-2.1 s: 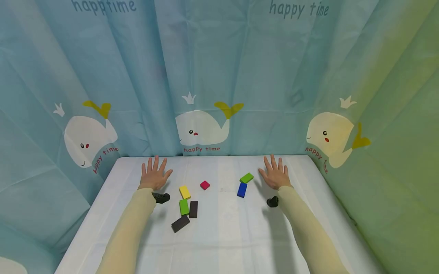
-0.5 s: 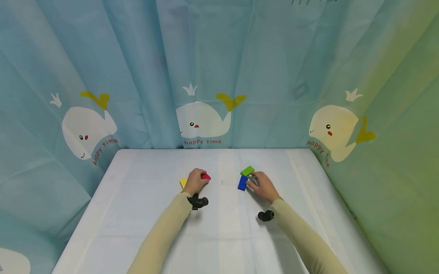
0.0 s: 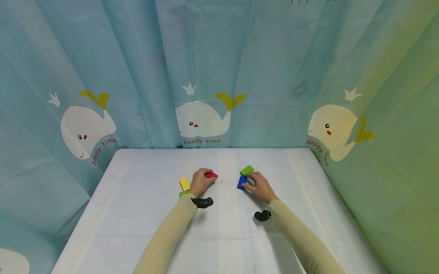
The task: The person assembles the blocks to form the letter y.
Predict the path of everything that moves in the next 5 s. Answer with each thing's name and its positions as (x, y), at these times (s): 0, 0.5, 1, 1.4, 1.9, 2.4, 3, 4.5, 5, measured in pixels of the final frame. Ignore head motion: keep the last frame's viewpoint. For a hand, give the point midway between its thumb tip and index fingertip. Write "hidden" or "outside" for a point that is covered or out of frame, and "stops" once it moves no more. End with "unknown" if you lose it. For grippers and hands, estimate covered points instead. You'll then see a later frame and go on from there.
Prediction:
small red block: (213, 176) (219, 176) (229, 178) (233, 181) (233, 185) stops
left hand: (223, 175) (230, 176) (239, 177) (243, 181) stops

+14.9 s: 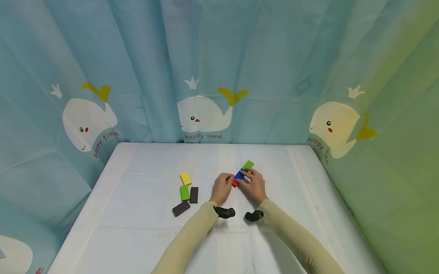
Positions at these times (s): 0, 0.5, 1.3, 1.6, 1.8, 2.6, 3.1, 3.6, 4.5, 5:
yellow rectangular block: (185, 178) (185, 178) (185, 178) (185, 178) (186, 178) (185, 174) (188, 173) (190, 173) (220, 173) (223, 173)
left hand: (242, 177) (242, 177) (210, 166) (192, 173) (192, 177) (195, 174) (198, 173) (200, 174) (230, 171) (233, 173)

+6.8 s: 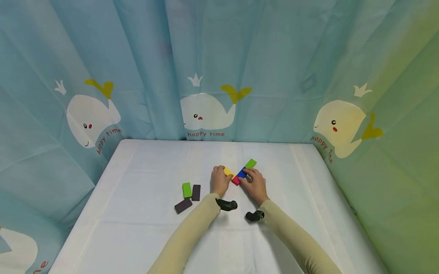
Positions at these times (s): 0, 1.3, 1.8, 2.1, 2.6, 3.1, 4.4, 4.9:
green rectangular block: (187, 190) (187, 190) (187, 190) (187, 188) (186, 185) (186, 177) (211, 164) (218, 166)
left hand: (237, 171) (214, 175) (196, 188) (197, 187) (198, 185) (197, 176) (221, 164) (225, 164)

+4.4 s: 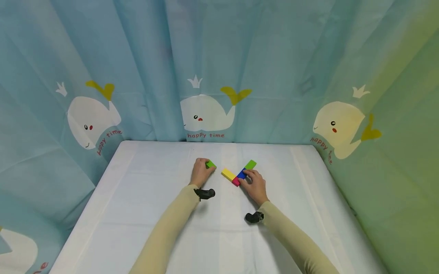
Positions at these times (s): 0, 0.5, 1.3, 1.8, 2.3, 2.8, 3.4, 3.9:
green rectangular block: (211, 165) (217, 166) stops
left hand: (221, 165) (225, 165) (228, 166) (229, 166) (229, 166) (228, 166) (223, 166) (210, 179)

